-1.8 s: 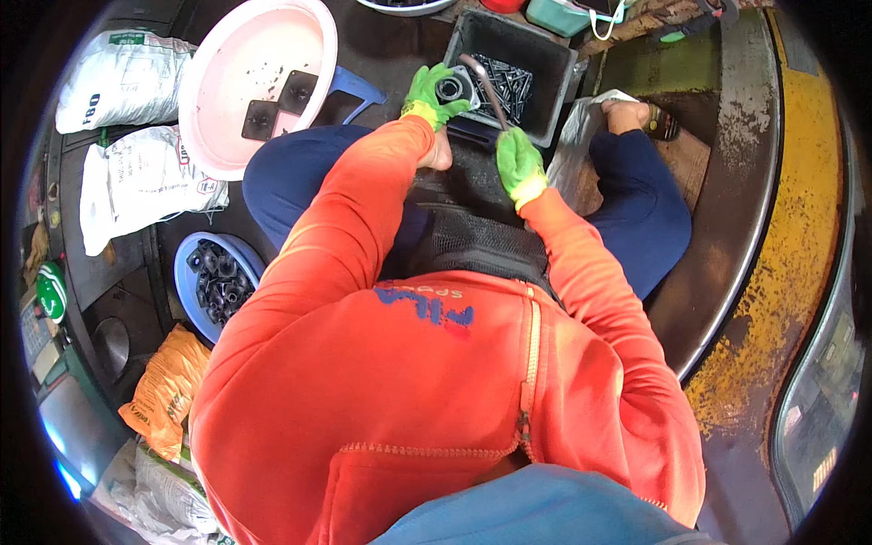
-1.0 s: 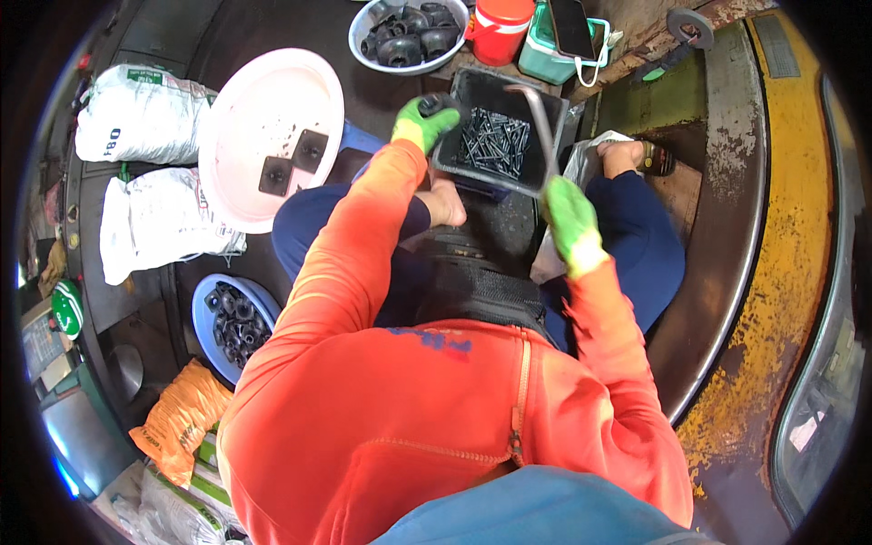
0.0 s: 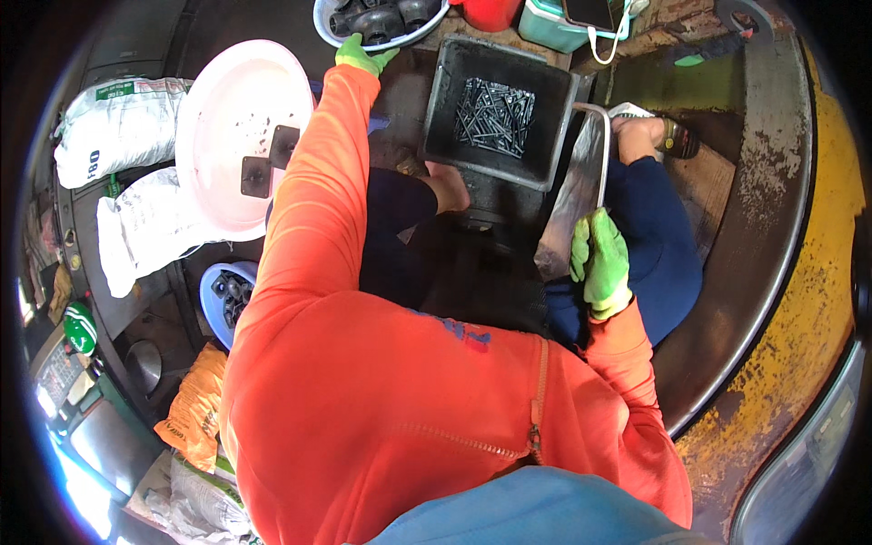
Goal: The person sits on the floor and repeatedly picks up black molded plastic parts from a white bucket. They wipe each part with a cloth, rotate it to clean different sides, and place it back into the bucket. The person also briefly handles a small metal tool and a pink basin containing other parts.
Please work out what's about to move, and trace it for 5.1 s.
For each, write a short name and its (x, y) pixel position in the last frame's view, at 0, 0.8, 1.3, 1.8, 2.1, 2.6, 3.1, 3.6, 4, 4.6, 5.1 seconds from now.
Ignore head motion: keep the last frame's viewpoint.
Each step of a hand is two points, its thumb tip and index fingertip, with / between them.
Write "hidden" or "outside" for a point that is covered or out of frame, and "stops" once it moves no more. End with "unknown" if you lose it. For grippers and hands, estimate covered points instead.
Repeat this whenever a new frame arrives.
bent metal rod: (605, 155) (604, 260) (624, 243) (631, 243) (778, 190) (752, 95) (793, 90) stops
pale blue plastic basin: (380, 15) (342, 101) (394, 87) (495, 118) (500, 123) (516, 154) stops
black flanged plastic part: hidden hidden hidden hidden hidden hidden hidden hidden (456, 45) (605, 320) (651, 392)
small black-handled trimming knife: hidden hidden hidden hidden hidden hidden hidden (708, 83) (584, 273) (573, 349) hidden
left hand: (357, 35)/(360, 35) (412, 94)/(384, 96) (410, 130)/(398, 119) (455, 138)/(459, 134) (452, 137)/(454, 137) (428, 189)/(435, 176) (445, 167)/(455, 155) (447, 62)/(428, 47) (486, 48)/(443, 38) (600, 398)/(638, 376) (656, 418)/(704, 397)
right hand: (600, 210)/(585, 238) (611, 195)/(591, 216) (615, 182)/(594, 203) (611, 189)/(592, 207) (693, 121)/(667, 127) (645, 57)/(646, 56) (697, 42)/(724, 38) (693, 83)/(693, 85) (599, 245)/(575, 230) (597, 318)/(610, 273) (602, 371)/(660, 331)

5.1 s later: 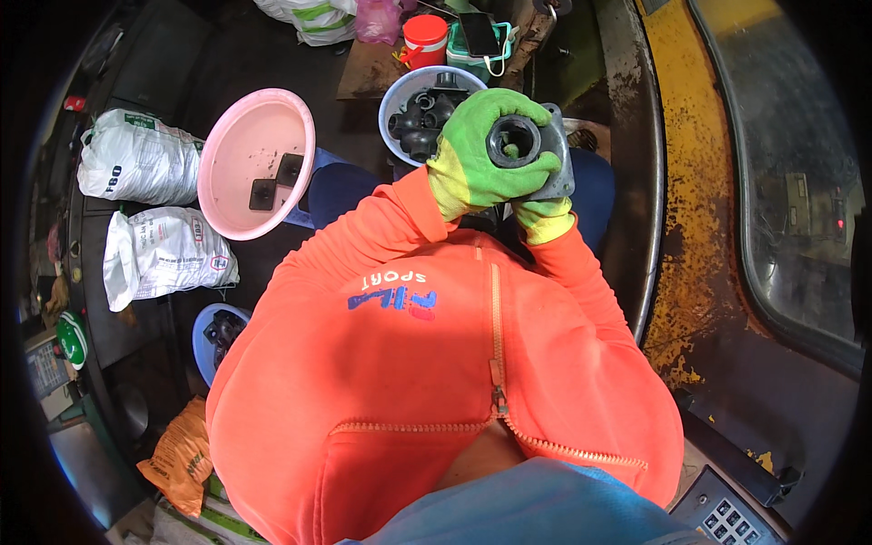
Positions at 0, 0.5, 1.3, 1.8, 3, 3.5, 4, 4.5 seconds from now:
black flanged plastic part: (525, 147) (518, 193) (527, 154) (505, 211) (517, 181) (486, 165) (456, 144) (443, 145)
left hand: (544, 166)/(541, 116) (508, 223)/(544, 198) (536, 180)/(554, 130) (490, 245)/(537, 218) (521, 216)/(550, 178) (484, 194)/(518, 163) (435, 97)/(481, 83) (438, 100)/(479, 92)
right hand: (491, 150)/(506, 115) (486, 209)/(487, 146) (492, 167)/(501, 130) (475, 225)/(471, 164) (489, 237)/(479, 165) (504, 140)/(471, 131) (485, 114)/(493, 93) (500, 138)/(491, 120)

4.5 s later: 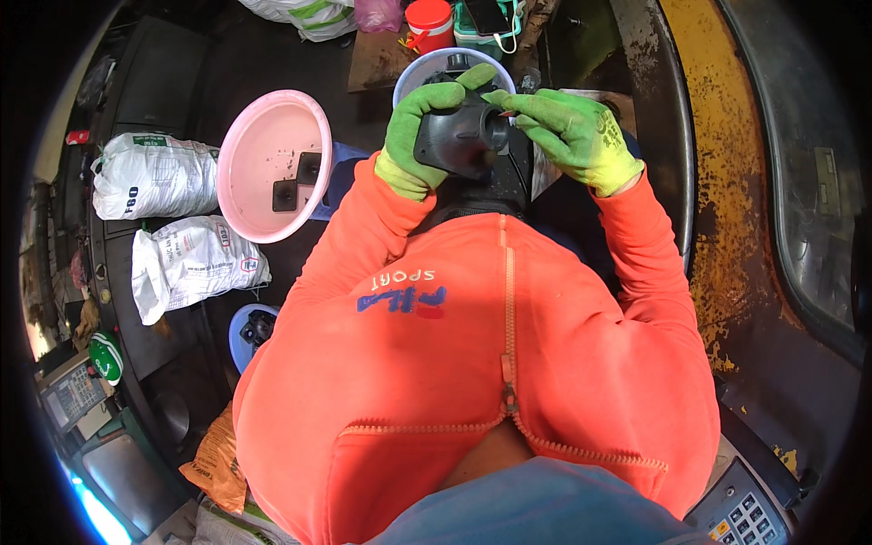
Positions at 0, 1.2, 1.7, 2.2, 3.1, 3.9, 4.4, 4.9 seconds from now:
black flanged plastic part: (461, 134) (471, 95) (478, 111) (457, 106) (448, 98) (317, 269) hidden hidden
small black-handled trimming knife: (525, 117) (535, 166) (536, 109) (518, 105) (499, 139) (551, 141) (553, 120) (539, 124)
left hand: (449, 88)/(492, 75) (476, 124)/(472, 57) (390, 73)/(480, 57) (436, 91)/(479, 45) (458, 135)/(441, 23) (296, 272)/(302, 263) (250, 224)/(243, 216) (438, 120)/(441, 111)
right hand: (520, 122)/(508, 104) (521, 122)/(481, 142) (520, 113)/(496, 79) (516, 113)/(509, 88) (495, 129)/(475, 122) (542, 86)/(526, 92) (553, 86)/(531, 89) (537, 90)/(521, 98)

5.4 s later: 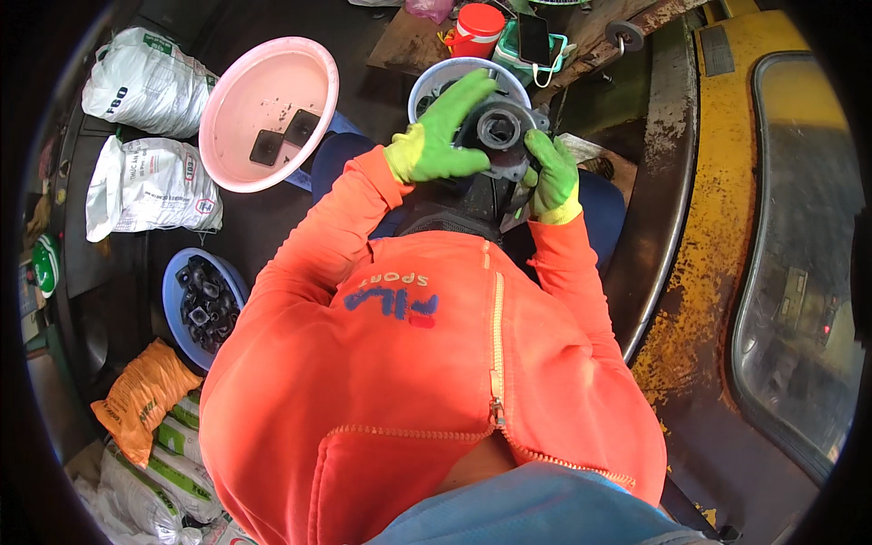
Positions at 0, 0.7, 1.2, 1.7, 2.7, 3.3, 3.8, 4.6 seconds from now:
black flanged plastic part: (500, 135) (532, 146) (532, 160) (510, 203) (517, 190) (512, 160) (536, 165) (503, 235)
left hand: (487, 159)/(495, 81) (560, 172)/(533, 122) (546, 189)/(550, 141) (497, 216)/(548, 186) (521, 228)/(547, 183) (495, 199)/(557, 148) (545, 199)/(556, 146) (484, 264)/(540, 242)
right hand: (529, 134)/(523, 133) (521, 143)/(519, 115) (497, 175)/(501, 140) (482, 210)/(484, 161) (476, 222)/(477, 163) (476, 172)/(495, 111) (498, 165)/(509, 124) (477, 244)/(472, 174)

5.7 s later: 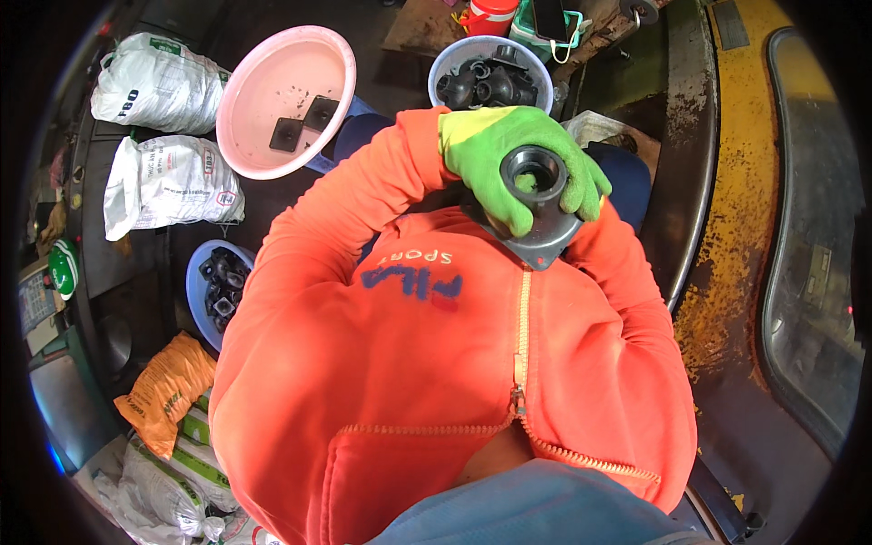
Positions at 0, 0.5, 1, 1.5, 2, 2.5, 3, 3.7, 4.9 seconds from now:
black flanged plastic part: (534, 198) (518, 110) (483, 103) (481, 101) (489, 72) (500, 86) (506, 87) (491, 92) (506, 87)
small black-handled trimming knife: hidden (558, 174) (544, 113) (533, 114) (523, 119) (546, 175) (568, 97) (546, 102) (549, 180)
left hand: (527, 225)/(569, 190) (494, 92)/(513, 23) (450, 59)/(502, 54) (464, 77)/(508, 52) (478, 92)/(495, 13) (507, 130)/(501, 38) (518, 149)/(466, 14) (474, 72)/(521, 44) (522, 131)/(496, 2)
right hand: (510, 211)/(495, 161) (560, 114)/(542, 101) (555, 124)/(548, 99) (535, 127)/(529, 103) (526, 122)/(516, 101) (533, 131)/(506, 146) (547, 95)/(532, 78) (550, 112)/(543, 80) (541, 136)/(510, 144)

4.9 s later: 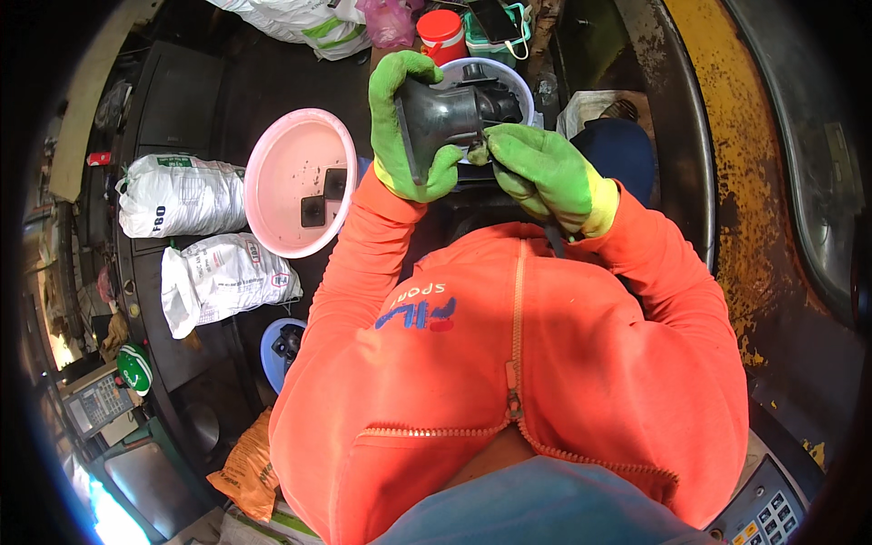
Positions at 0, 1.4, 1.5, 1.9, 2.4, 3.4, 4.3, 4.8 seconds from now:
black flanged plastic part: hidden hidden hidden (448, 118) (488, 121) (523, 141) (524, 121) (521, 150)
small black-handled trimming knife: (520, 183) (572, 134) (574, 128) (561, 147) (535, 160) hidden hidden hidden
left hand: (473, 150)/(392, 54) (298, 231)/(290, 227) (343, 172)/(340, 159) (444, 129)/(441, 113) (502, 140)/(476, 93) (538, 160)/(521, 110) (546, 154)/(520, 91) (535, 175)/(531, 132)
right hand: (495, 146)/(473, 164) (572, 98)/(549, 105) (577, 96)/(554, 102) (554, 108)/(539, 116) (523, 103)/(494, 103) (495, 171)/(485, 137) (500, 120)/(494, 89) (503, 188)/(483, 146)

